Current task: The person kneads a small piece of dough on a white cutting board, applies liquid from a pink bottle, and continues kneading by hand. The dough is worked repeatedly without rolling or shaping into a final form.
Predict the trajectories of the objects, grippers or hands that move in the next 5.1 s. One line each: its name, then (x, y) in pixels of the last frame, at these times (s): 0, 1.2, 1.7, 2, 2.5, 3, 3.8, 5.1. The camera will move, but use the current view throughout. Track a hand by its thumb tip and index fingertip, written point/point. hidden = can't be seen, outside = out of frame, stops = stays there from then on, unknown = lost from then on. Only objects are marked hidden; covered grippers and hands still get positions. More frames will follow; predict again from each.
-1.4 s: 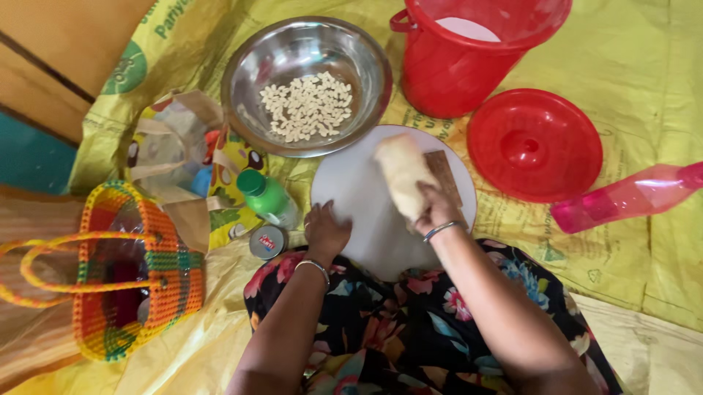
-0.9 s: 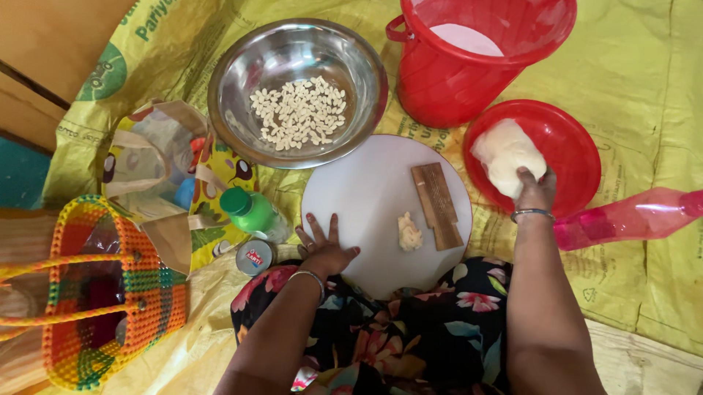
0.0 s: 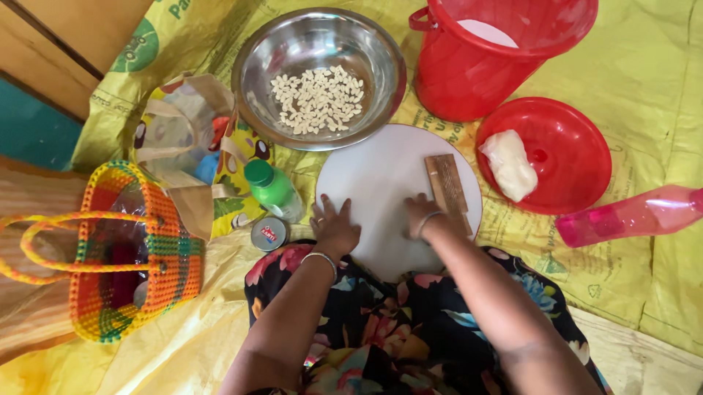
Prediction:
small piece of dough: hidden (377, 238) (367, 242) (367, 220) (405, 208) (411, 201) (409, 209) (370, 216)
left hand: (358, 229)/(346, 201) (369, 204)/(386, 219) (364, 199)/(371, 221) (333, 194)/(361, 200) (335, 198)/(379, 192) (333, 195)/(364, 197) (344, 194)/(371, 196) (357, 202)/(371, 198)
right hand: (407, 229)/(407, 202) (415, 183)/(399, 192) (385, 210)/(387, 210) (383, 205)/(377, 206) (397, 193)/(393, 195) (408, 188)/(402, 180) (441, 175)/(414, 187) (379, 213)/(378, 201)

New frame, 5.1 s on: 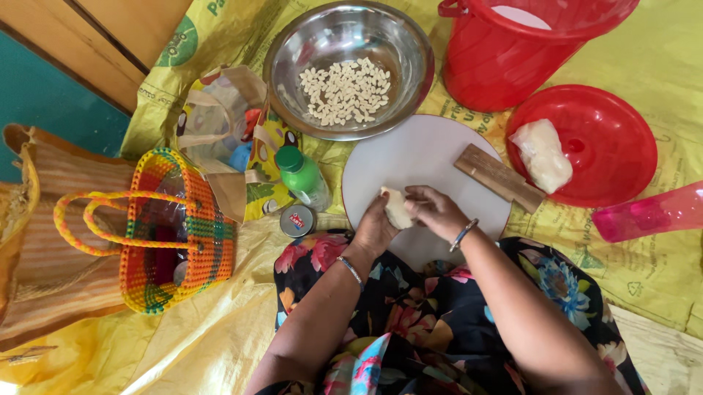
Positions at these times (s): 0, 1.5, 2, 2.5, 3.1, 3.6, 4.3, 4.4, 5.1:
small piece of dough: (397, 207) (391, 206) (401, 213) (402, 222) (404, 189) (405, 190) (396, 192) (388, 197) (389, 192)
pink plastic bottle: (659, 214) (659, 214) (659, 214) (659, 214) (659, 214) (659, 214) (659, 214) (676, 214) (682, 220)
left hand: (384, 193)/(398, 190) (377, 189)/(387, 187) (385, 195)/(401, 198) (390, 195)/(399, 207) (402, 201)/(398, 185) (395, 194)/(395, 180) (391, 209)/(380, 193) (386, 212)/(379, 201) (384, 208)/(364, 195)
right hand: (407, 205)/(406, 193) (399, 218)/(394, 191) (401, 204)/(402, 187) (400, 205)/(402, 204) (405, 209)/(412, 187) (427, 195)/(417, 191) (682, 181)/outside outside outside

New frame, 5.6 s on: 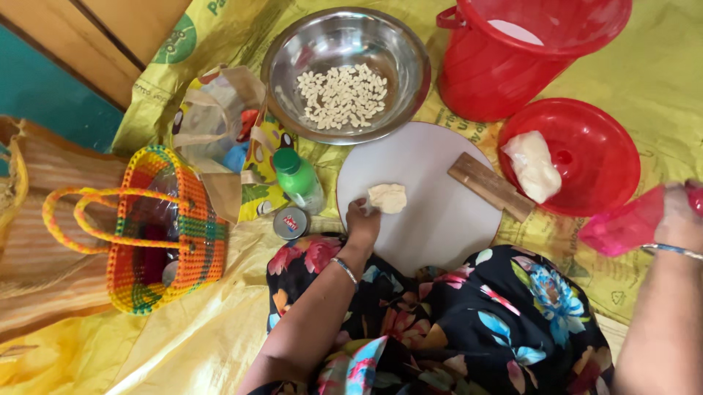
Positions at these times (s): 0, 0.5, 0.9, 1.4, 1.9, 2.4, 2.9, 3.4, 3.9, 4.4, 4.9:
pink plastic bottle: (646, 216) (481, 206) (440, 201) (454, 183) (472, 192) (485, 200) (485, 203) (481, 204) stops
left hand: (377, 210)/(363, 201) (424, 253)/(397, 190) (424, 250)/(398, 189) (402, 227)/(371, 180) (341, 177)/(371, 169) (379, 196)/(366, 176) (387, 195)/(375, 183) (384, 202)/(383, 179) (368, 183)/(388, 183) (354, 178)/(388, 182) (354, 178)/(388, 182)
right hand: (669, 182)/(684, 174) (482, 169)/(494, 160) (456, 199)/(467, 166) (431, 213)/(464, 158) (461, 210)/(479, 168) (480, 224)/(493, 176) (474, 224)/(487, 177) (481, 217)/(483, 174) (481, 217)/(477, 172) stops

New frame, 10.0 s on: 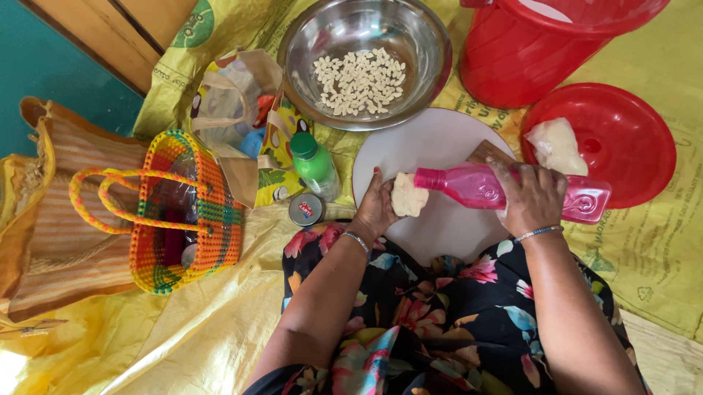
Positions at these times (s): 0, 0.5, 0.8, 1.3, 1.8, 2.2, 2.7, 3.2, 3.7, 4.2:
pink plastic bottle: (507, 189) (508, 189) (507, 188) (508, 188) (508, 188) (508, 188) (505, 190) (620, 165) (668, 246) (671, 245)
left hand: (375, 167)/(408, 177) (374, 166)/(409, 176) (375, 166)/(409, 177) (374, 166)/(409, 176) (374, 166)/(410, 177) (374, 167)/(408, 177) (373, 167)/(408, 177) (374, 168)/(407, 177) (379, 169)/(409, 180) (398, 186)/(395, 178)
right hand: (503, 195)/(490, 161) (505, 195)/(491, 160) (504, 195)/(491, 161) (505, 196)/(491, 161) (505, 199)/(490, 161) (504, 197)/(490, 160) (498, 201)/(492, 159) (569, 183)/(659, 164) (645, 238)/outside (634, 244)/outside

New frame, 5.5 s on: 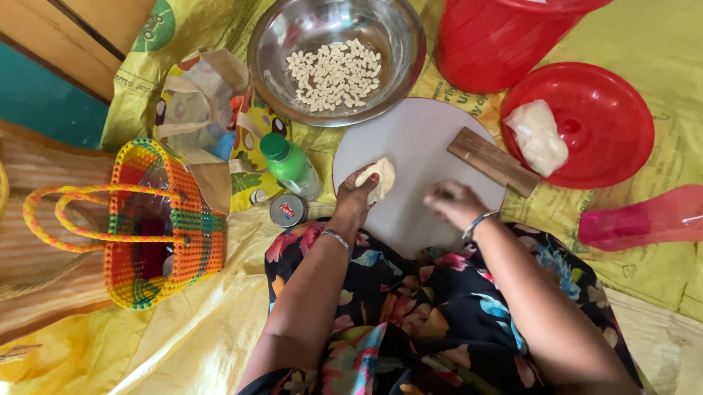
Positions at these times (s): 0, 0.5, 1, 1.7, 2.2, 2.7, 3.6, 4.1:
small piece of dough: (378, 179) (400, 192) (381, 195) (391, 188) (401, 197) stops
left hand: (377, 174)/(376, 165) (392, 184)/(402, 177) (382, 172)/(390, 173) (390, 185)/(390, 171) (396, 183)/(410, 175) (408, 197)/(412, 192) (402, 198)/(407, 175) (396, 190)/(400, 182)
right hand: (426, 198)/(429, 192) (416, 198)/(413, 171) (406, 218)/(384, 193) (410, 201)/(406, 190) (396, 212)/(406, 179) (400, 210)/(410, 191) (406, 196)/(411, 178) (407, 191)/(410, 179)

